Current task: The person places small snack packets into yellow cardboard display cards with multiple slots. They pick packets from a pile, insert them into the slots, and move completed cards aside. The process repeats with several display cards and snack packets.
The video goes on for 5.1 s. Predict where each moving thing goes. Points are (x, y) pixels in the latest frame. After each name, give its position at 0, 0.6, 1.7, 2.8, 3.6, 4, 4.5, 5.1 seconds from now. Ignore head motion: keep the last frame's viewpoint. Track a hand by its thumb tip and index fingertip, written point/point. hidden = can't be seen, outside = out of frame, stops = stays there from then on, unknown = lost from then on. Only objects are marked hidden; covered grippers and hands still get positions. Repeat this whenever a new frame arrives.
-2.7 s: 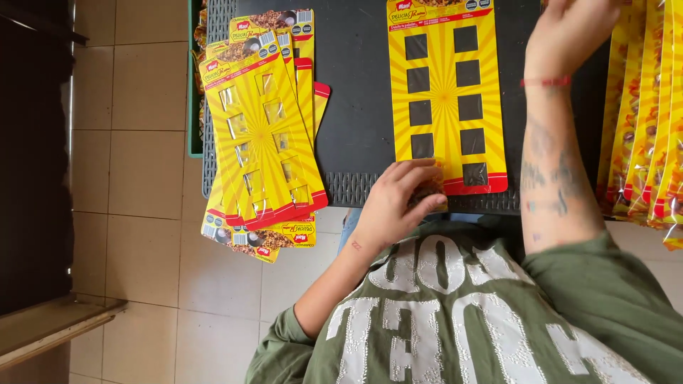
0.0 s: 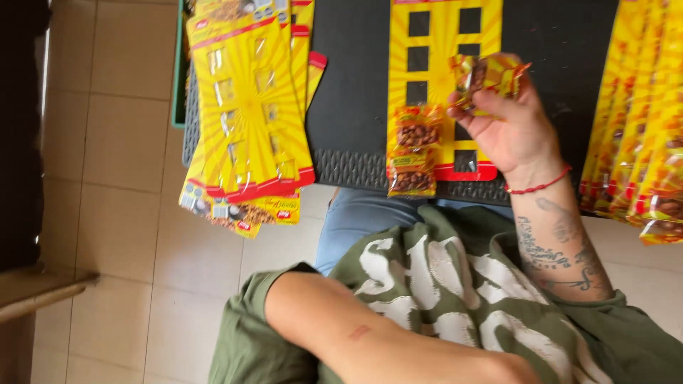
small snack packet: (486, 83) (445, 99) (411, 79) hidden (420, 83) stops
small snack packet: hidden hidden outside (424, 69) (423, 62) (414, 55) stops
small snack packet: hidden hidden hidden hidden outside (418, 31) (409, 43) (408, 33)
right hand: (482, 95)/(490, 67) (482, 98)/(472, 86) outside (435, 50)/(434, 48) outside (450, 13)/(435, 10) (420, 18)/(442, 1) outside

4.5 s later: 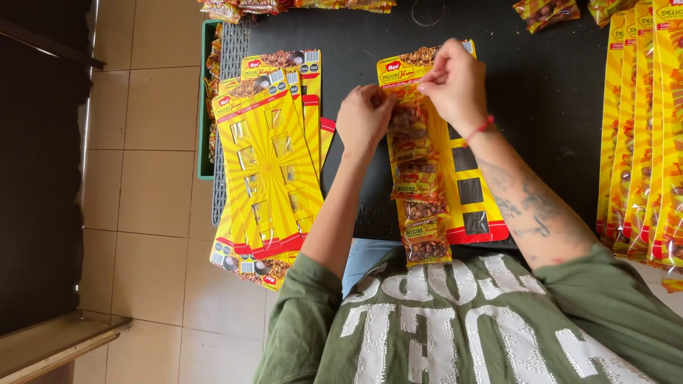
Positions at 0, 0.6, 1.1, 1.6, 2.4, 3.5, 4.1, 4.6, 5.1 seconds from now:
small snack packet: (409, 112) (406, 109) (385, 103) stops
small snack packet: (546, 13) (513, 50) (464, 191) (589, 304) (491, 227) (459, 229) stops
small snack packet: hidden hidden hidden hidden hidden (482, 163) (448, 180) (447, 186) (450, 197)
small snack packet: hidden hidden hidden hidden hidden hidden hidden outside (487, 121)
left hand: (393, 94)/(382, 105) (442, 130)/(415, 88) (469, 199)/(455, 147) (402, 232)/(443, 193) (509, 237)/(505, 204) (468, 160)/(468, 149) (427, 162)/(424, 147) (483, 223)/(468, 177) (466, 143)/(448, 102)
right hand: (417, 85)/(436, 72) (506, 60)/(537, 33) (486, 174)/(488, 164) (549, 261)/(572, 243) (501, 112)/(515, 104) (466, 182)/(488, 144) (461, 148)/(461, 141) (490, 7)/outside (458, 140)/(473, 114)

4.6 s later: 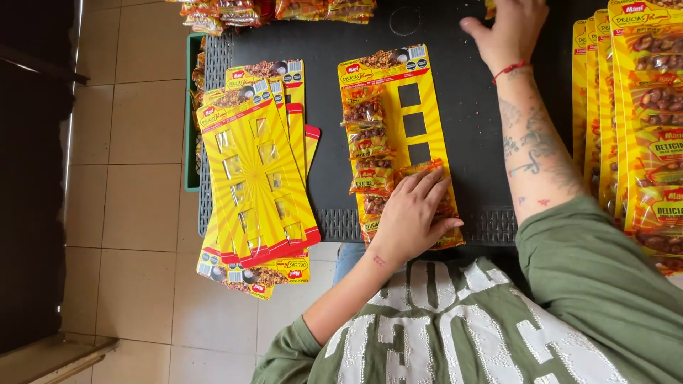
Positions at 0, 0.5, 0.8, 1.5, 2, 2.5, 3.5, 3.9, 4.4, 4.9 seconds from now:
small snack packet: (492, 9) (462, 122) (451, 141) (418, 158) (423, 161) stops
small snack packet: hidden hidden hidden hidden hidden outside (423, 159) (417, 123) (415, 116) (413, 121)
small snack packet: hidden hidden hidden hidden hidden hidden hidden hidden outside (403, 94)
left hand: (464, 221)/(448, 177) (443, 143)/(424, 105) (436, 154)/(416, 144) (363, 171)/(362, 168) (401, 201)/(391, 162) (411, 214)/(415, 174) (428, 162)/(413, 163) (394, 104)/(393, 107) (461, 158)/(449, 111) (403, 105)/(419, 109)
right hand: (462, 17)/(488, 3) (437, 142)/(449, 116) (473, 121)/(473, 127) (408, 131)/(405, 127) (408, 127)/(411, 105) outside (429, 165)/(434, 157) (418, 98)/(436, 72) outside (426, 122)/(437, 128)

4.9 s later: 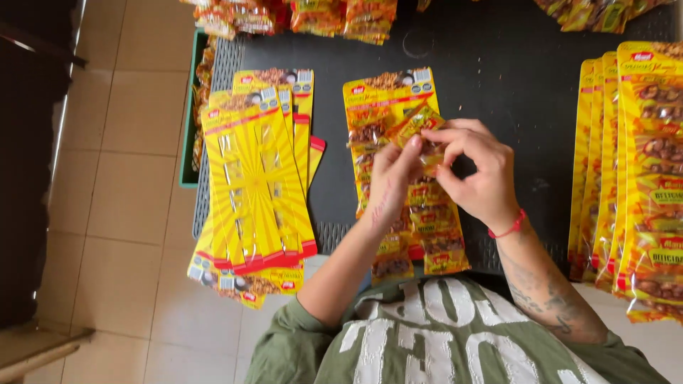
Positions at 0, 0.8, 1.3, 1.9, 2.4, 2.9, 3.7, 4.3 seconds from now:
yellow slotted display card: (401, 162) (401, 162) (401, 162) (401, 178) outside (666, 173) stops
yellow slotted display card: (252, 179) (252, 179) (252, 179) (252, 179) (252, 179) (252, 179) (268, 182) (136, 263)
small snack packet: (392, 266) (392, 266) (392, 266) (377, 288) (614, 337) hidden hidden hidden
small snack packet: (391, 240) (391, 240) (391, 240) (377, 263) (644, 289) hidden hidden hidden
small snack packet: (382, 204) (382, 204) (382, 204) (377, 225) (666, 232) hidden hidden hidden
small snack packet: (366, 165) (366, 165) (366, 165) (374, 193) outside hidden hidden hidden
small snack packet: (368, 130) (368, 130) (368, 130) (371, 155) outside hidden hidden hidden
small snack packet: (444, 255) (444, 255) (444, 255) (430, 289) outside hidden hidden hidden
small snack packet: (434, 222) (434, 222) (434, 222) (423, 256) outside hidden hidden hidden
small snack packet: (428, 195) (428, 195) (428, 195) (421, 222) outside hidden hidden hidden
small snack packet: (423, 156) (421, 170) (421, 170) (419, 201) outside hidden hidden hidden
small snack packet: (417, 130) (452, 148) (412, 128) (417, 146) outside hidden hidden hidden
left hand: (415, 141)/(430, 144) (422, 222)/(422, 189) (376, 259)/(370, 237) (353, 229)/(340, 194) (361, 221)/(358, 204) (328, 190)/(318, 177) (265, 83)/(254, 86) (53, 306)/(77, 257)
right hand: (438, 161)/(449, 170) (444, 120)/(448, 113) (385, 146)/(391, 107) (429, 222)/(447, 184) outside unknown

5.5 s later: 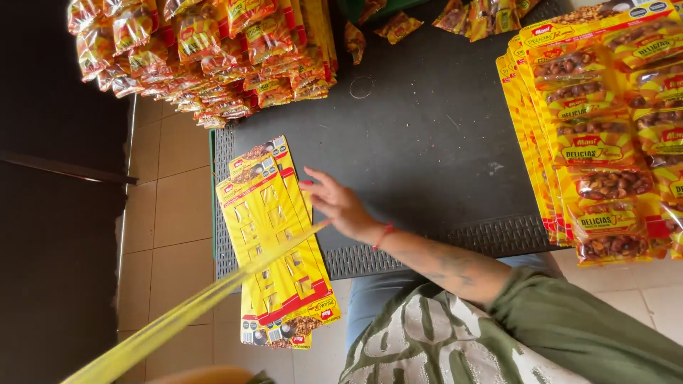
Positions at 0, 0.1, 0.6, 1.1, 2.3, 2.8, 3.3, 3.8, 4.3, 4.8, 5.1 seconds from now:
yellow slotted display card: (197, 304) (198, 273) (383, 187) (386, 176) stops
small snack packet: hidden hidden hidden hidden (427, 86) (402, 232) (415, 275) (409, 244) (403, 255) stops
small snack packet: hidden hidden hidden hidden hidden hidden hidden hidden (402, 181) (384, 207) (391, 240)
left hand: outside/(36, 319) outside/(53, 301) (394, 174)/(362, 144) (400, 196)/(376, 163) (388, 192)/(374, 180) (410, 231)/(399, 218) (398, 259)/(397, 257) (418, 256)/(410, 243) (396, 207)/(398, 193) (380, 221)/(376, 222) (380, 241)/(382, 237)
right hand: (306, 209)/(297, 183) (335, 215)/(310, 190) (410, 203)/(428, 194) outside (412, 93)/(425, 103) (407, 217)/(406, 214) (417, 252)/(416, 240) (424, 122)/(435, 108) (428, 184)/(425, 183) (436, 211)/(436, 210) (386, 248)/(382, 230)

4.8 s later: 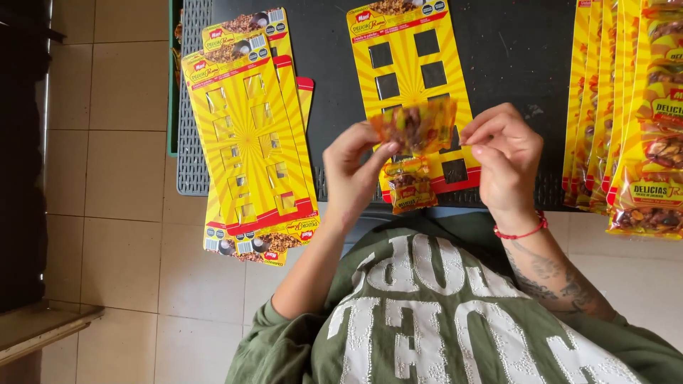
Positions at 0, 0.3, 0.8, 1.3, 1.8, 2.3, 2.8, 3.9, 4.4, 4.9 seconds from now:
small snack packet: (416, 128) (418, 171) (402, 156) (403, 144) (401, 156) stops
small snack packet: hidden hidden hidden outside (422, 84) (392, 128) (398, 108) hidden hidden (392, 121)
small snack packet: hidden hidden hidden hidden hidden hidden outside (413, 93) (394, 119) (391, 81)
left hand: (402, 145)/(395, 145) (395, 169)/(401, 164) (382, 133)/(377, 129) (411, 150)/(411, 138) (404, 96)/(398, 83) (374, 109)/(369, 106) (410, 124)/(407, 99) (410, 108)/(400, 100) (387, 119)/(389, 115) (393, 73)/(390, 54)
right hand: (472, 146)/(470, 145) (404, 179)/(407, 156) (413, 128)/(409, 127) outside (404, 98)/(423, 85) (396, 101)/(398, 89) outside (414, 97)/(423, 90) (404, 121)/(407, 100) (422, 1)/outside

